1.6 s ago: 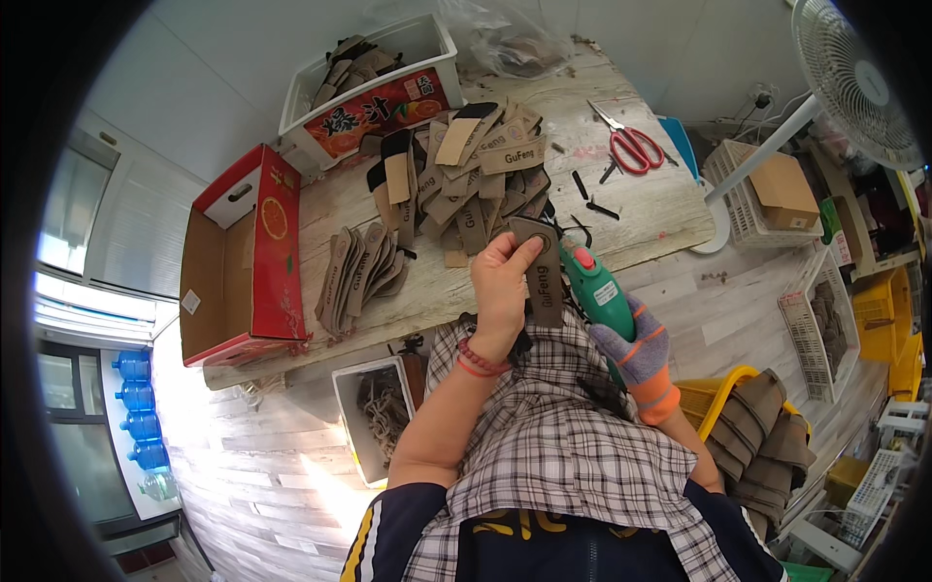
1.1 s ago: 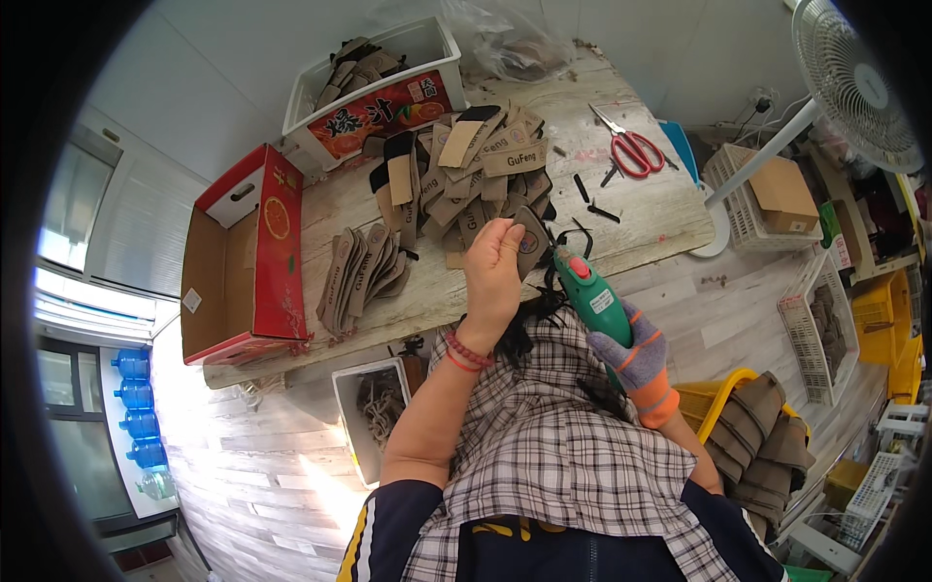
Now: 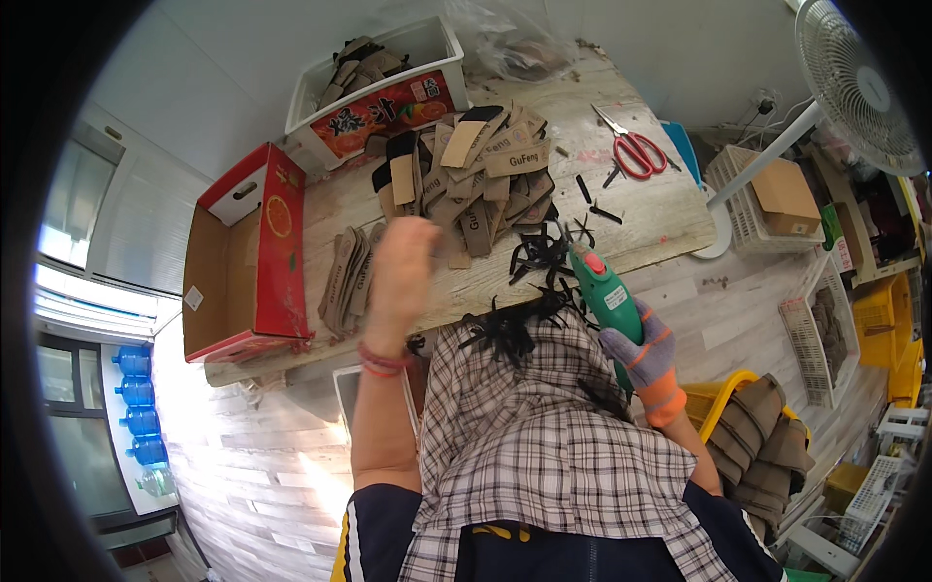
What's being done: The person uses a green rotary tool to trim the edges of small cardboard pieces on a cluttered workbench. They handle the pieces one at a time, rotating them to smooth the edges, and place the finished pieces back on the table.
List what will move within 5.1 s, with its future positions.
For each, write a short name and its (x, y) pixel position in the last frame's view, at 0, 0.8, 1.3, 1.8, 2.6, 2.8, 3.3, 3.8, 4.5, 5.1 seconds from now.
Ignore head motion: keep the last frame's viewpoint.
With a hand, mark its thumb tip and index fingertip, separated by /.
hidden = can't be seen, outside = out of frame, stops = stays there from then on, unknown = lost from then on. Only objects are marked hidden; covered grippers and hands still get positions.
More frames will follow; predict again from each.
green electric trimming tool: (607, 294) (630, 287) (593, 296) (600, 291) (599, 293) (601, 290) (614, 290) (630, 292) (638, 291) (589, 300)
brown GuFeng cardboard piece: (517, 159) (558, 159) (530, 233) (549, 252) (535, 245) (537, 262) (334, 253) hidden hidden hidden
brown GuFeng cardboard piece: hidden hidden hidden hidden hidden hidden hidden hidden (555, 232) (527, 248)
left hand: (424, 231)/(426, 233) (551, 164)/(555, 154) (511, 205)/(506, 208) (534, 225)/(528, 226) (525, 230)/(533, 229) (534, 245)/(540, 243) (332, 236)/(329, 230) (551, 189)/(526, 161) (552, 232)/(553, 219) (507, 215)/(495, 216)
right hand: (602, 332)/(613, 300) (620, 322)/(633, 296) (588, 333)/(603, 302) (592, 327)/(608, 294) (594, 333)/(605, 297) (595, 330)/(607, 295) (609, 326)/(620, 299) (622, 327)/(635, 302) (630, 324)/(641, 301) (584, 339)/(603, 302)

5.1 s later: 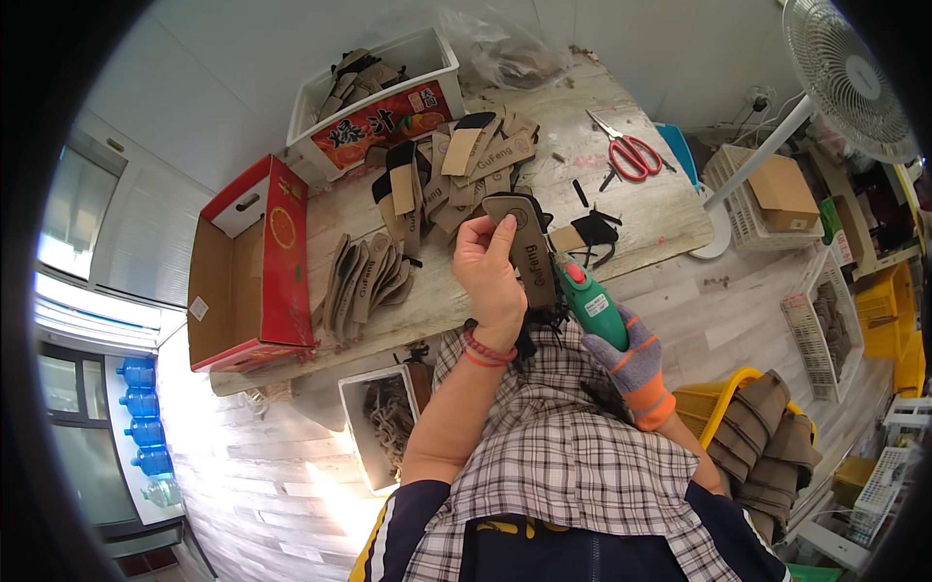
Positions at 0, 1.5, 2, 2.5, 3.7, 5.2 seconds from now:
green electric trimming tool: (590, 301) (600, 295) (605, 294) (602, 300) (617, 291) (603, 297)
brown GuFeng cardboard piece: (527, 252) (533, 257) (529, 258) (513, 251) (352, 270) (352, 270)
brown GuFeng cardboard piece: hidden hidden hidden hidden (531, 221) (536, 252)
left hand: (507, 220)/(495, 221) (527, 237)/(534, 234) (530, 240)/(534, 240) (532, 236)/(526, 238) (524, 208)/(516, 205) (529, 234)/(532, 228)
right hand: (585, 340)/(603, 303) (595, 335)/(605, 299) (600, 334)/(613, 299) (599, 339)/(611, 303) (610, 325)/(623, 301) (598, 334)/(608, 305)

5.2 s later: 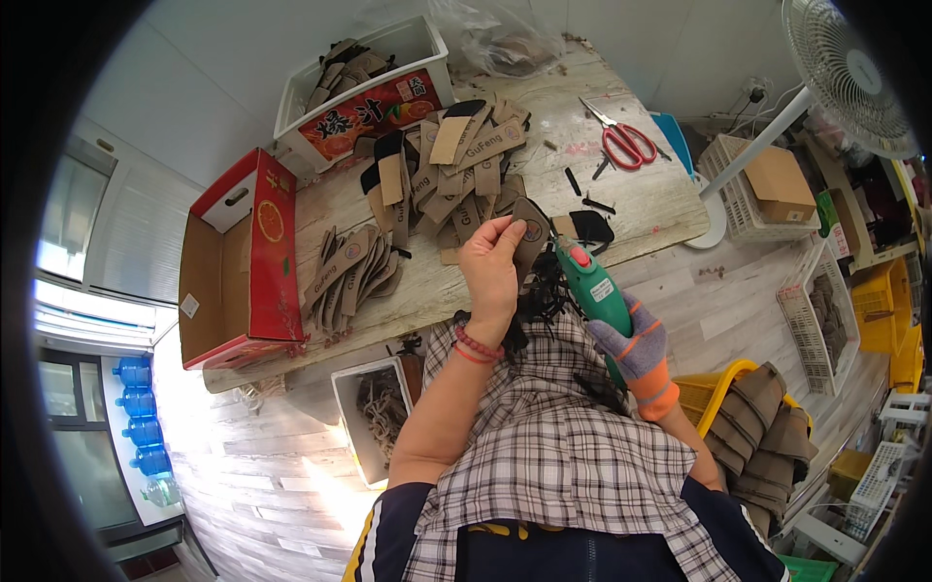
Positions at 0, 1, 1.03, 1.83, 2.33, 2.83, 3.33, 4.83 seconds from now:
green electric trimming tool: (596, 288) (600, 291) (600, 291) (566, 304) (570, 306) (603, 291) (660, 283) (581, 303)
brown GuFeng cardboard piece: (526, 242) (519, 245) (518, 245) (472, 261) (488, 266) (333, 254) hidden hidden
brown cardboard piece with black tip: (572, 226) (572, 226) (572, 226) (572, 226) (572, 226) (572, 226) (567, 237) (505, 292)
left hand: (519, 223)/(522, 217) (521, 230)/(520, 229) (521, 229)/(519, 228) (474, 242)/(467, 247) (495, 253)/(488, 255) (322, 243)/(322, 243) (600, 247)/(593, 226) (512, 257)/(510, 257)
right hand: (590, 326)/(601, 296) (596, 328)/(607, 294) (596, 329)/(608, 294) (569, 344)/(581, 306) (572, 348)/(584, 307) (601, 327)/(610, 301) (650, 312)/(660, 293) (577, 341)/(592, 306)

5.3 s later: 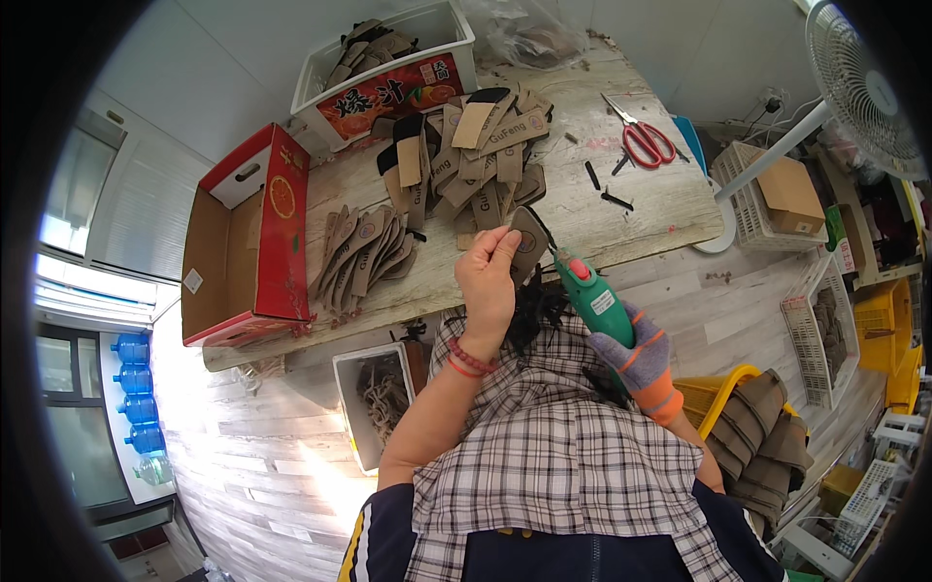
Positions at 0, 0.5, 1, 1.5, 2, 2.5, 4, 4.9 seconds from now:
green electric trimming tool: (596, 300) (601, 295) (605, 298) (596, 300) (614, 294) (616, 287) stops
brown cardboard piece with black tip: (524, 247) (538, 261) (523, 258) (510, 258) (337, 218) hidden hidden hidden
brown cardboard piece with black tip: (475, 118) (475, 118) (475, 118) (475, 118) (475, 118) (476, 92) (559, 255) (549, 242)
left hand: (514, 235)/(520, 230) (533, 249)/(538, 246) (524, 243)/(524, 242) (523, 243)/(516, 243) (346, 202)/(344, 199) (482, 104)/(472, 98) (554, 223)/(557, 221) (550, 226)/(547, 233)
right hand: (591, 339)/(603, 305) (596, 334)/(608, 300) (601, 338)/(613, 300) (597, 340)/(607, 303) (609, 329)/(620, 302) (610, 323)/(624, 295) (603, 315)/(618, 282) (608, 321)/(621, 283)

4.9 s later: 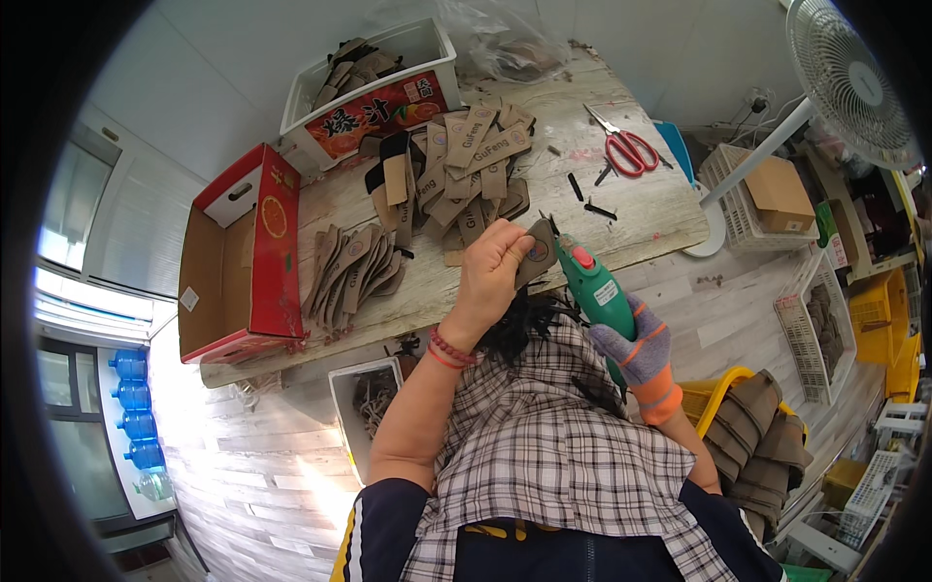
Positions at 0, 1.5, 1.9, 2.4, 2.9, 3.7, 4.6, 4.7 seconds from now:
brown GuFeng cardboard piece: (470, 135) (499, 196) (531, 234) (550, 258) (528, 232) (333, 243) hidden hidden
brown GuFeng cardboard piece: (491, 150) (491, 150) (491, 150) (491, 150) (491, 150) (491, 150) (502, 176) (512, 209)
left hand: (531, 240)/(529, 247) (481, 164)/(480, 160) (519, 207)/(511, 208) (542, 230)/(542, 227) (521, 213)/(529, 212) (329, 233)/(323, 230) (496, 154)/(492, 144) (494, 174)/(495, 171)
right hand: (592, 331)/(605, 293) (588, 314)/(605, 282) (583, 324)/(604, 289) (594, 319)/(609, 291) (594, 327)/(608, 297) (610, 321)/(620, 292) (592, 310)/(607, 281) (586, 311)/(602, 282)

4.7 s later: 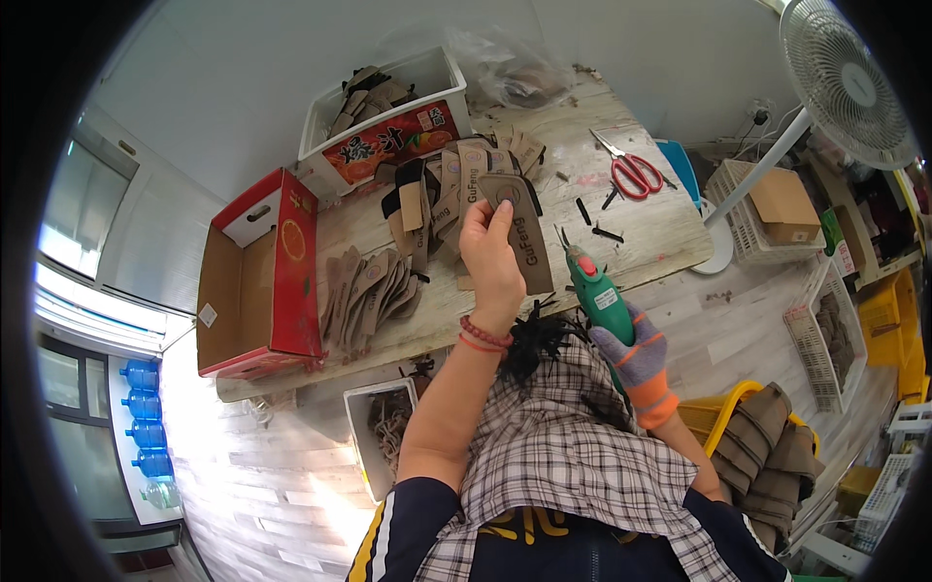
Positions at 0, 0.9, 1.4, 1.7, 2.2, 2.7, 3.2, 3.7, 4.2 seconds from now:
brown GuFeng cardboard piece: (521, 236) (556, 278) (534, 257) (539, 271) (351, 272) hidden hidden hidden hidden
brown GuFeng cardboard piece: (473, 178) (473, 178) (473, 178) (473, 178) (473, 178) (475, 159) (510, 239) (544, 265) (535, 280)
left hand: (504, 203)/(504, 200) (546, 252)/(546, 248) (524, 244)/(527, 238) (533, 261)/(537, 253) (346, 270)/(338, 267) (478, 160)/(465, 156) (493, 219)/(490, 217) (526, 241)/(519, 243) (527, 257)/(531, 253)

